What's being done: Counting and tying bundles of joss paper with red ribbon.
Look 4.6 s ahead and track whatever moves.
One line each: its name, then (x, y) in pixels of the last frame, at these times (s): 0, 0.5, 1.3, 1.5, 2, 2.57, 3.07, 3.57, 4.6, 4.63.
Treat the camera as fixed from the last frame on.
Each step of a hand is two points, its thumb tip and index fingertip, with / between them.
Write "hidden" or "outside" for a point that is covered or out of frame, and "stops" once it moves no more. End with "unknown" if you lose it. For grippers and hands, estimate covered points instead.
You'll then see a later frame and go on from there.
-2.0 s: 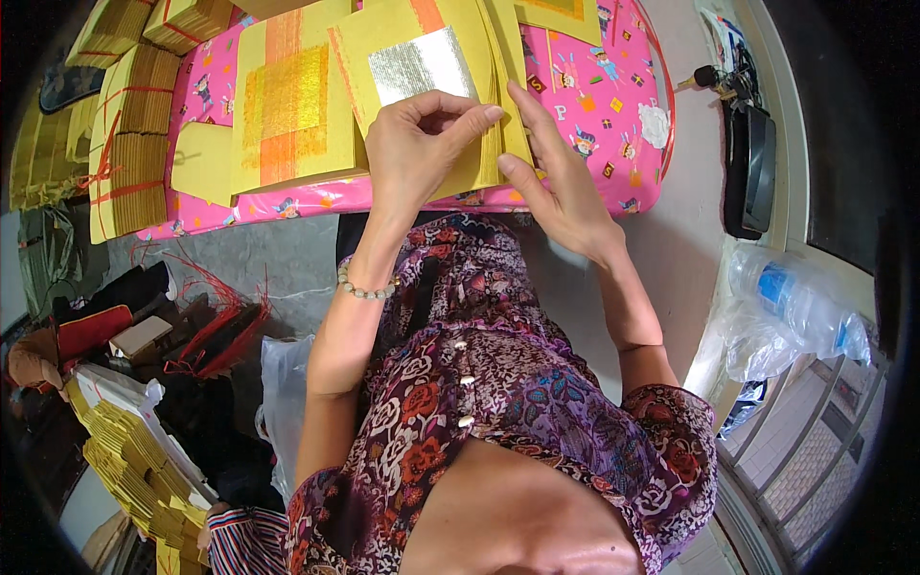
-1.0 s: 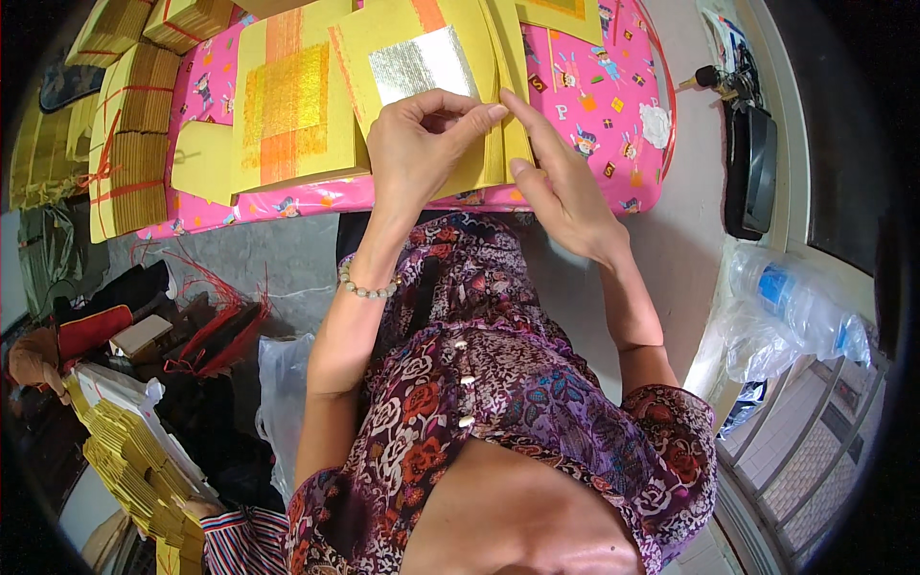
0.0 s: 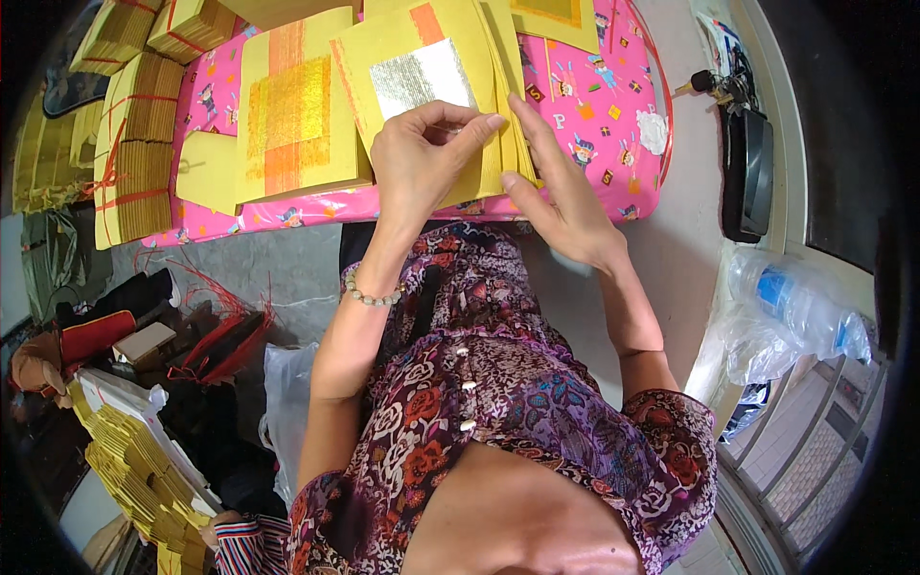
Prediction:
single yellow joss paper sheet with silver foil: (423, 82) (423, 86) (378, 73) (359, 94) (267, 227) (612, 4) (595, 6) outside stops
bunch of yellow silver-foil joss paper sheets: (486, 95) (481, 88) (412, 107) (396, 121) (390, 121) (367, 112) (408, 120) (425, 107) (419, 39) (419, 37)
left hand: (495, 123)/(475, 124) (492, 125)/(478, 130) (306, 112)/(337, 93) (309, 124)/(339, 105) (319, 141)/(344, 122) (330, 132)/(317, 102) (364, 135)/(366, 99) (405, 115)/(467, 99) (349, 100)/(308, 81) (351, 100)/(310, 81)
right hand: (509, 178)/(523, 100) (512, 128)/(515, 119) (480, 130)/(480, 116) (465, 144)/(490, 134) (464, 215)/(469, 191) (636, 31)/(633, 24) (626, 19)/(645, 8) outside (538, 35)/(546, 8) (538, 36)/(547, 8)

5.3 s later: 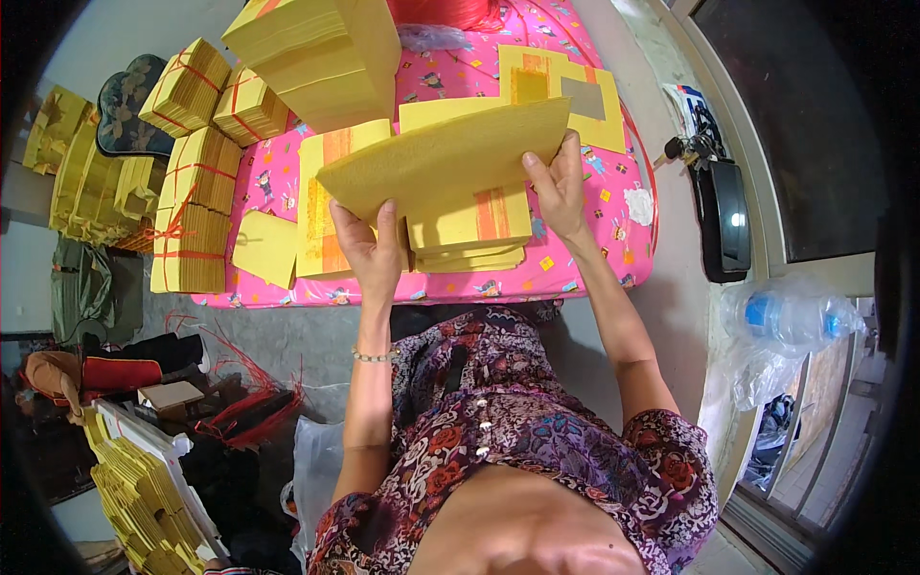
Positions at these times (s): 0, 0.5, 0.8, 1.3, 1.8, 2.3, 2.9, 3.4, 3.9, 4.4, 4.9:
bunch of yellow silver-foil joss paper sheets: (448, 161) (449, 164) (454, 150) (460, 175) (449, 143) (464, 109) (449, 108) (457, 112) (466, 116) (464, 117) (480, 94)
left hand: (393, 201)/(364, 182) (390, 199)/(363, 180) (395, 188)/(369, 160) (407, 190)/(381, 155) (386, 168)/(365, 142) (394, 143)/(361, 114) (406, 124)/(401, 98) (415, 145)/(402, 121) (422, 154)/(403, 129) (422, 156)/(403, 132) (413, 142)/(405, 114)
right hand: (527, 157)/(538, 128) (530, 155)/(533, 134) (551, 137)/(544, 120) (541, 144)/(527, 128) (550, 134)/(544, 123) (570, 74)/(570, 55) (530, 59)/(533, 24) (513, 126)/(514, 100) (518, 133)/(520, 106) (515, 139)/(518, 110) (528, 129)/(535, 97)

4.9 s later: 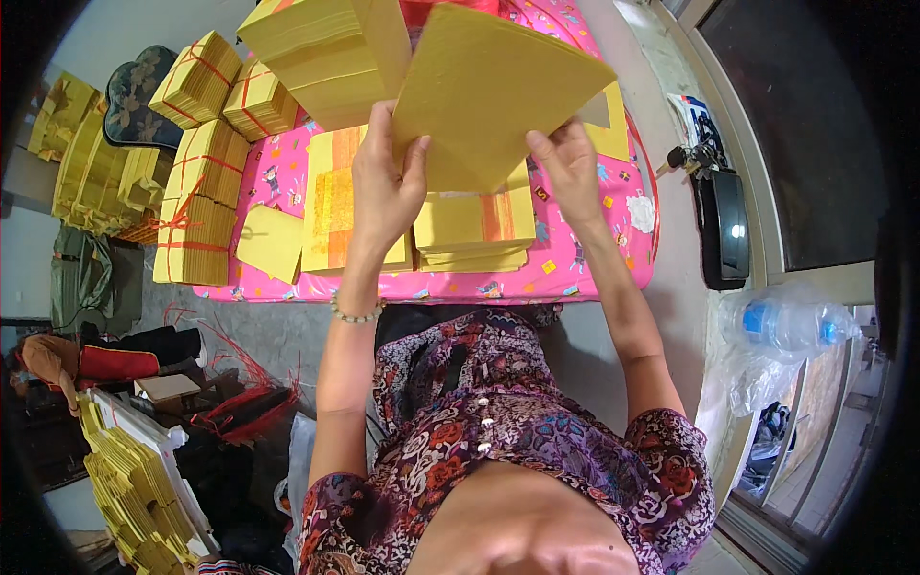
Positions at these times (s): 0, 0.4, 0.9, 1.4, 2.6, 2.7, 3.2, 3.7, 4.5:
bunch of yellow silver-foil joss paper sheets: (489, 98) (478, 149) (465, 162) (468, 160) (475, 167) (477, 160) (480, 165) (480, 167) (485, 173)
left hand: (422, 142)/(415, 115) (416, 154)/(445, 120) (415, 183)/(363, 143) (405, 184)/(379, 151) (467, 179)/(455, 142) (468, 173)/(455, 136) (463, 179)/(447, 143) (469, 158)/(462, 138) (476, 160)/(473, 156)
right hand: (534, 133)/(542, 102) (542, 123)/(548, 92) (552, 135)/(558, 123) (557, 148)/(554, 129) (538, 152)/(518, 132) (516, 181)/(515, 138) (496, 190)/(503, 143) (499, 158)/(494, 143) (504, 157)/(494, 153)

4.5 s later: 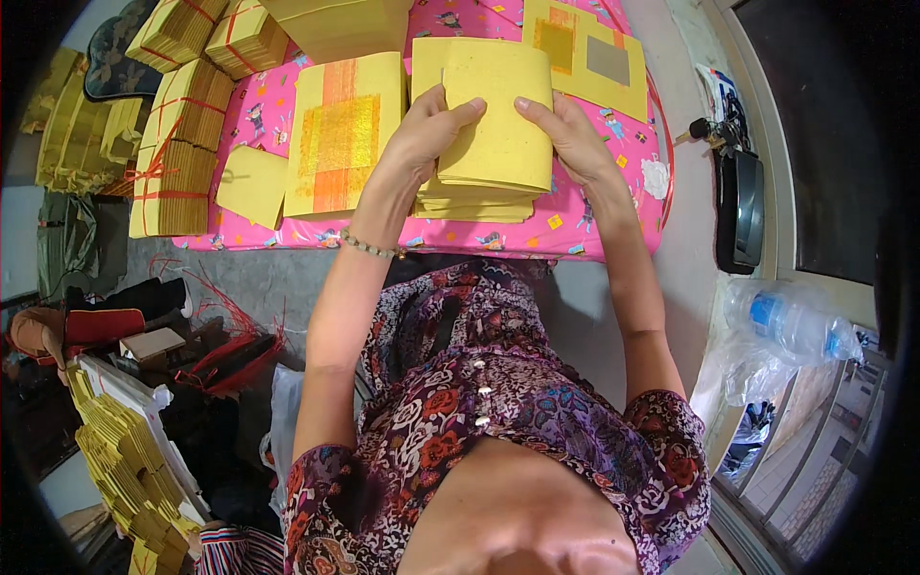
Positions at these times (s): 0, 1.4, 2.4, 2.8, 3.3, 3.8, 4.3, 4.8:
bunch of yellow silver-foil joss paper sheets: (496, 115) (496, 109) (492, 108) (488, 116) (496, 134) (500, 135) (495, 121) (491, 117)
left hand: (488, 100)/(484, 96) (475, 123)/(466, 94) (478, 103)/(470, 71) (475, 114)/(466, 80) (484, 128)/(479, 94) (482, 124)/(478, 103) (477, 110)/(475, 100) (464, 106)/(457, 90)
right hand: (520, 100)/(507, 95) (524, 106)/(529, 43) (516, 106)/(507, 85) (522, 97)/(512, 86) (548, 86)/(536, 93) (539, 122)/(524, 129) (530, 124)/(522, 144) (522, 148)/(524, 169)

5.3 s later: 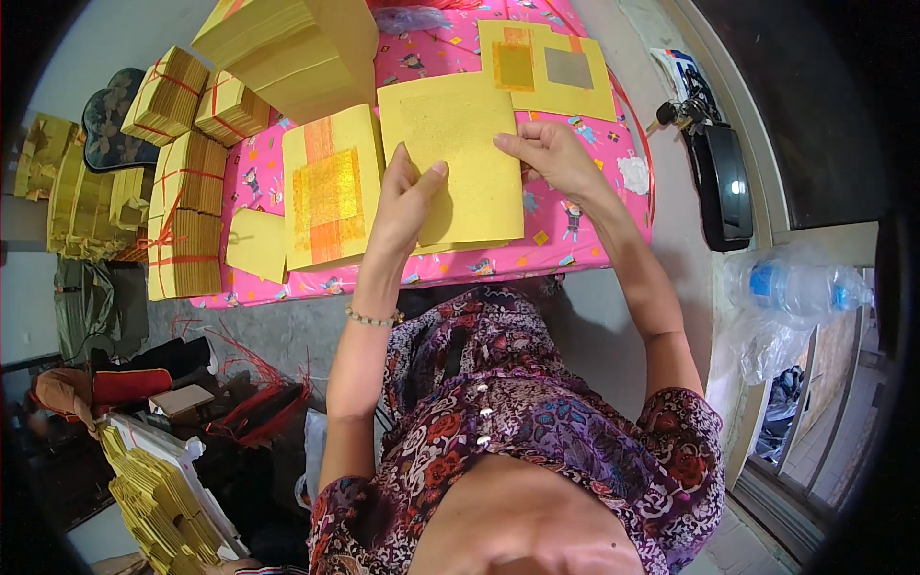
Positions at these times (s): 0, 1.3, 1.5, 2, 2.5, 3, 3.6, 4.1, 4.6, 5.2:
bunch of yellow silver-foil joss paper sheets: (463, 165) (568, 167) (564, 166) (563, 156) stops
bunch of yellow silver-foil joss paper sheets: (394, 108) (394, 108) (394, 108) (394, 108) (443, 143) (443, 142) (442, 142) (442, 142) (443, 141) (439, 116)
left hand: (444, 161)/(439, 136) (427, 182)/(423, 160) (439, 206)/(433, 184) (453, 222)/(449, 200) (454, 220)/(452, 204) (457, 214)/(453, 200) (458, 211)/(451, 200) unknown
right hand: (497, 137)/(496, 151) (613, 169)/(613, 169) (603, 165)/(612, 165) (541, 185)/(549, 160) (512, 207)/(513, 191) (507, 192)/(511, 185) (513, 191)/(515, 185) (511, 193)/(517, 193) (511, 193)/(517, 194) (521, 124)/(511, 108)

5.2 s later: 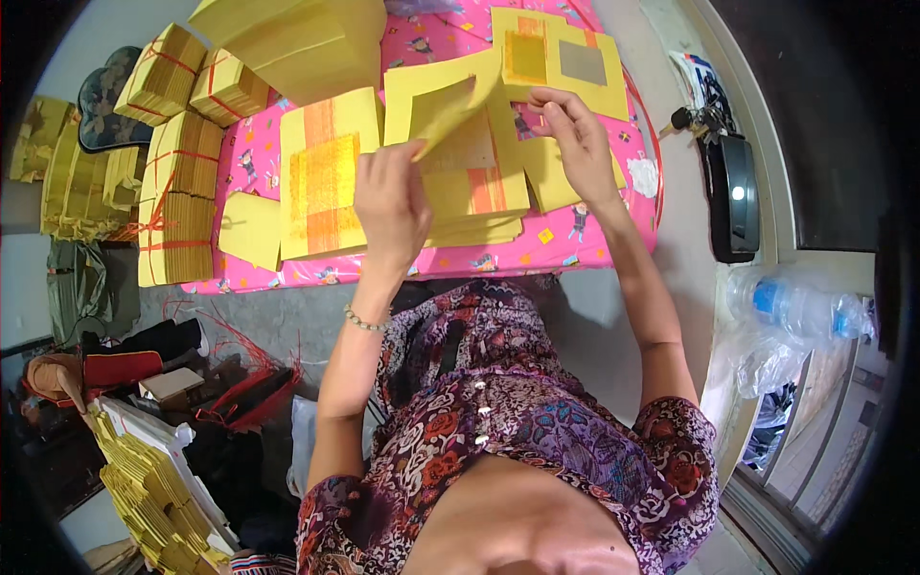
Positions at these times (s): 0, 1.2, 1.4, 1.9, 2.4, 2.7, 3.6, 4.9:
bunch of yellow silver-foil joss paper sheets: (450, 103) (485, 152) (495, 143) (482, 127) (486, 134) (486, 138) (483, 129) (493, 137)
left hand: (412, 168)/(421, 148) (459, 150)/(462, 122) (454, 140)/(452, 126) (447, 139)/(417, 114) (460, 120)/(453, 100) (464, 123)/(457, 103) (451, 145)/(443, 117) (456, 149)/(449, 124)
right hand: (535, 118)/(525, 100) (476, 119)/(450, 91) (489, 116)/(470, 105) (486, 174)/(501, 106) (498, 131)/(491, 109) (501, 131)/(490, 118) (491, 158)/(496, 109) (511, 161)/(535, 85)

